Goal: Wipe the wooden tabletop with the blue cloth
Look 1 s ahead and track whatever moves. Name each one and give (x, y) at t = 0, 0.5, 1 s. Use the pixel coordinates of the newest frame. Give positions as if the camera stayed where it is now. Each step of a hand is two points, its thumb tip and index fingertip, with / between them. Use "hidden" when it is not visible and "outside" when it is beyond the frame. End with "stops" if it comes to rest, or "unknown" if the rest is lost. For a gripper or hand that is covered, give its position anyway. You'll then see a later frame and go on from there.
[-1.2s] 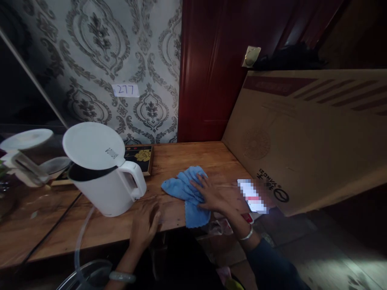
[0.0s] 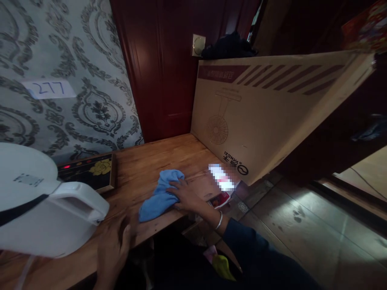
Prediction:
blue cloth: (161, 194) (183, 189) (186, 195)
left hand: (128, 226)/(128, 214) (128, 231)/(130, 221) (28, 271)/(32, 263)
right hand: (174, 207)/(166, 190) (193, 195)/(184, 181) (112, 218)/(112, 196)

